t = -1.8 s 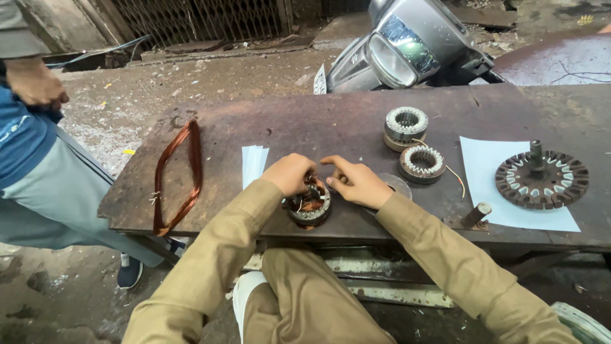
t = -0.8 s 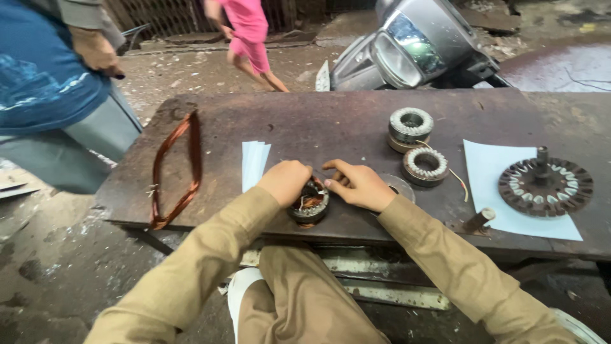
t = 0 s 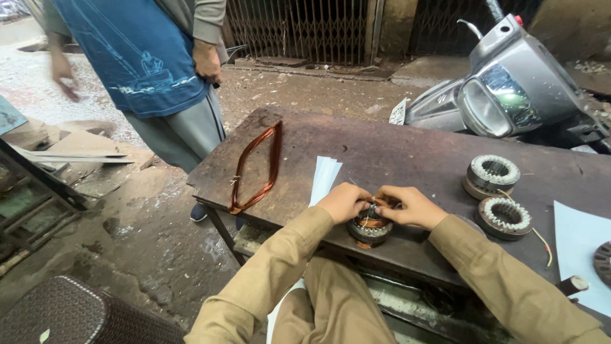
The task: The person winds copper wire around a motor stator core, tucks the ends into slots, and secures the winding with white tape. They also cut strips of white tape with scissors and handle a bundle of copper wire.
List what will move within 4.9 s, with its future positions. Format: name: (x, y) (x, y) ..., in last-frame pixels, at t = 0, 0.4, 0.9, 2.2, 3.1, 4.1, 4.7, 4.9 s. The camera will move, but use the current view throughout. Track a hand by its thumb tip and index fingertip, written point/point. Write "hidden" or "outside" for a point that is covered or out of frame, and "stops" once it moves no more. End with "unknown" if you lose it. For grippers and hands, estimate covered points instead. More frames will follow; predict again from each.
stator core with copper windings: (369, 225) (372, 226) (375, 222) (368, 215) (367, 215) (387, 218) stops
left hand: (368, 204)/(373, 198) (369, 206)/(371, 204) (367, 223)/(366, 206) (365, 189)/(366, 180) (365, 237)/(368, 221) (393, 241)/(388, 215) (363, 199)/(380, 195) (366, 206)/(385, 215)
right hand: (379, 211)/(377, 201) (380, 212)/(380, 201) (388, 195)/(384, 188) (375, 205)/(375, 188) (378, 225)/(377, 217) (432, 213)/(426, 203) (405, 216)/(409, 199) (403, 213)/(406, 197)

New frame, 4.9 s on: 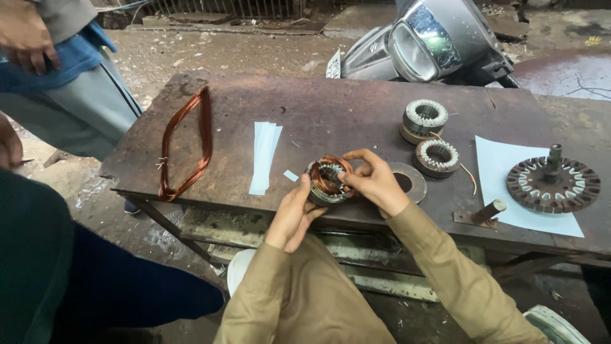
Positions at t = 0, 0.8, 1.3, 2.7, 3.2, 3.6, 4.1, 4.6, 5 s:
stator core with copper windings: (329, 181) (333, 196) (330, 190) (332, 186) (332, 186) (333, 193) (332, 196) (333, 193) (333, 190)
left hand: (305, 177)/(326, 182) (323, 175)/(325, 172) (322, 171)/(328, 156) (331, 198)/(326, 191) (331, 195)/(327, 189) (323, 175)/(337, 165) (327, 176)/(337, 170) (316, 177)/(325, 162) (327, 202)/(334, 191)
right hand: (341, 177)/(343, 161) (338, 181)/(339, 173) (349, 178)/(350, 160) (339, 194)/(341, 188) (340, 200)/(343, 186) (339, 175)/(344, 168) (340, 180)/(345, 176) (359, 167)/(356, 163) (354, 174)/(353, 170)

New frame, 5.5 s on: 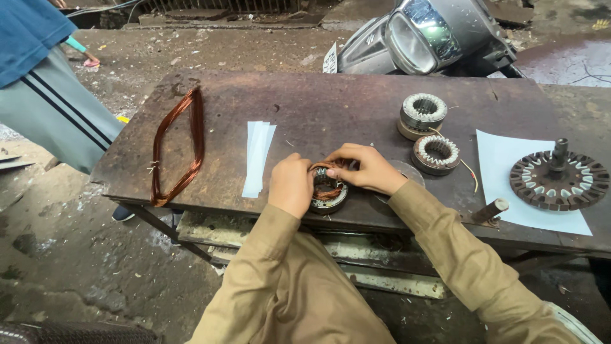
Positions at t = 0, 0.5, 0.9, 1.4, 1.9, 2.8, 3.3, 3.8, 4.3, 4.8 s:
stator core with copper windings: (326, 188) (327, 193) (323, 191) (322, 183) (318, 186) (308, 170) (302, 168) (311, 171) (289, 142) (353, 98)
left hand: (311, 173)/(309, 171) (317, 172)/(317, 171) (322, 171)/(316, 171) (339, 214)/(330, 184) (324, 203)/(313, 182) (287, 177)/(297, 167) (285, 174)/(292, 167) (299, 182)/(300, 167) (296, 159)/(296, 140) (359, 112)/(361, 99)
right hand: (329, 174)/(327, 162) (331, 174)/(327, 165) (332, 173)/(328, 164) (332, 159)/(328, 156) (334, 154)/(329, 152) (326, 169)/(323, 152) (308, 188)/(315, 164) (311, 181)/(319, 164) (377, 195)/(389, 177) (439, 155)/(442, 146)

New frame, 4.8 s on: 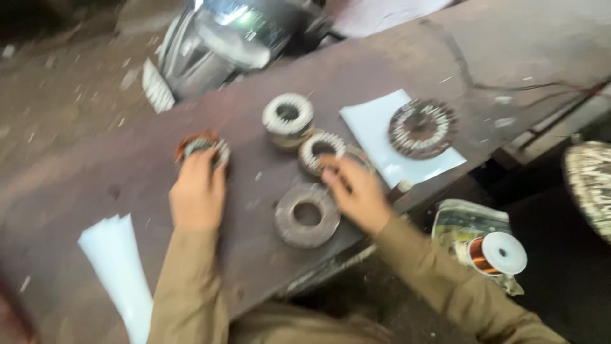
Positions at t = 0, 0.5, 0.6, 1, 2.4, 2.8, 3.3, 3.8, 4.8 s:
stator core with copper windings: (202, 153) (188, 163) (182, 184) stops
empty stator core with white slot liners: (323, 153) (316, 158) (313, 157) (297, 222) (293, 221) (289, 229) stops
white insulation strip: (121, 277) (121, 277) (121, 277) (121, 277) (121, 277) (121, 277) (139, 307) outside outside
left hand: (219, 167)/(213, 152) (217, 169)/(214, 164) (227, 175)/(223, 166) (273, 242)/(276, 207) (279, 253)/(272, 223) outside outside outside outside
right hand: (326, 175)/(323, 163) (310, 164)/(314, 155) (313, 156)/(314, 149) (310, 187)/(306, 191) (300, 200)/(292, 192) (324, 216)/(319, 195) (374, 278)/(376, 275) (304, 267)/(310, 261) outside

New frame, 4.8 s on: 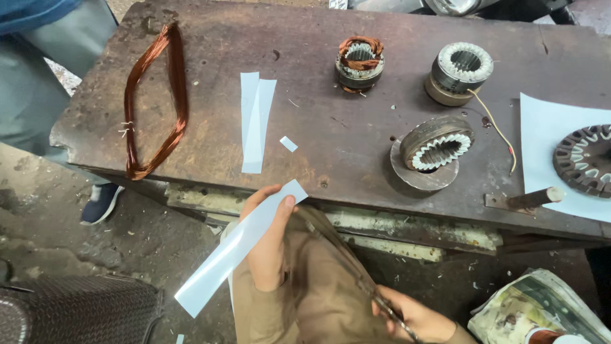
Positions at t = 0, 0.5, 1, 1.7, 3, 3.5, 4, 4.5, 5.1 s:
white insulation strip: (241, 248) (248, 236) (245, 230) (248, 221) (261, 222) (255, 223) (255, 221) (247, 219) (253, 218)
metal scissors: (355, 272) (317, 231) (318, 228) (317, 225) (321, 231) (320, 233) (317, 232) (314, 233) (313, 237)
left hand: (290, 201)/(277, 184) (297, 193)/(288, 178) (301, 192)/(293, 177) (299, 191)/(288, 174) (302, 192)/(292, 179) (293, 193)/(287, 176) (297, 193)/(287, 180) (278, 190)/(272, 175) (286, 193)/(276, 180)
right hand: (382, 329)/(368, 301) (307, 272)/(316, 255) (305, 251)/(324, 255) (303, 256)/(315, 243) (305, 259)/(321, 256) (306, 260)/(314, 252) (303, 262)/(321, 258) stops

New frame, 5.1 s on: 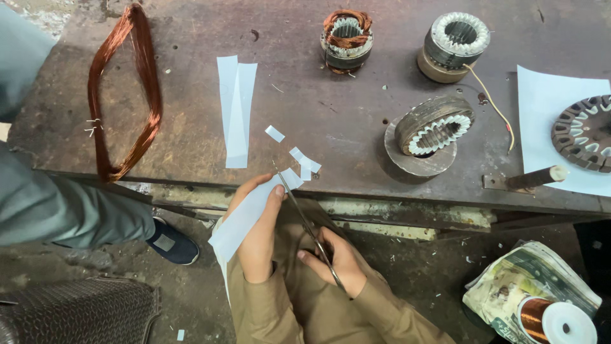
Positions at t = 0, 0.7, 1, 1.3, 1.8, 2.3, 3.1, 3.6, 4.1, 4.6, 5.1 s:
white insulation strip: (246, 216) (254, 207) (252, 210) (251, 207) (255, 204) (259, 203) (263, 199) (264, 197) (270, 191) (268, 195) (274, 191)
right hand: (301, 257)/(319, 253) (300, 257)/(306, 246) (297, 252)/(316, 252) (305, 257)/(313, 254) (299, 254)/(317, 250) (303, 258)/(315, 250) (304, 253)/(317, 251) (307, 254)/(318, 253) (302, 255)/(318, 251) (309, 256)/(311, 243) (302, 257)/(313, 250)

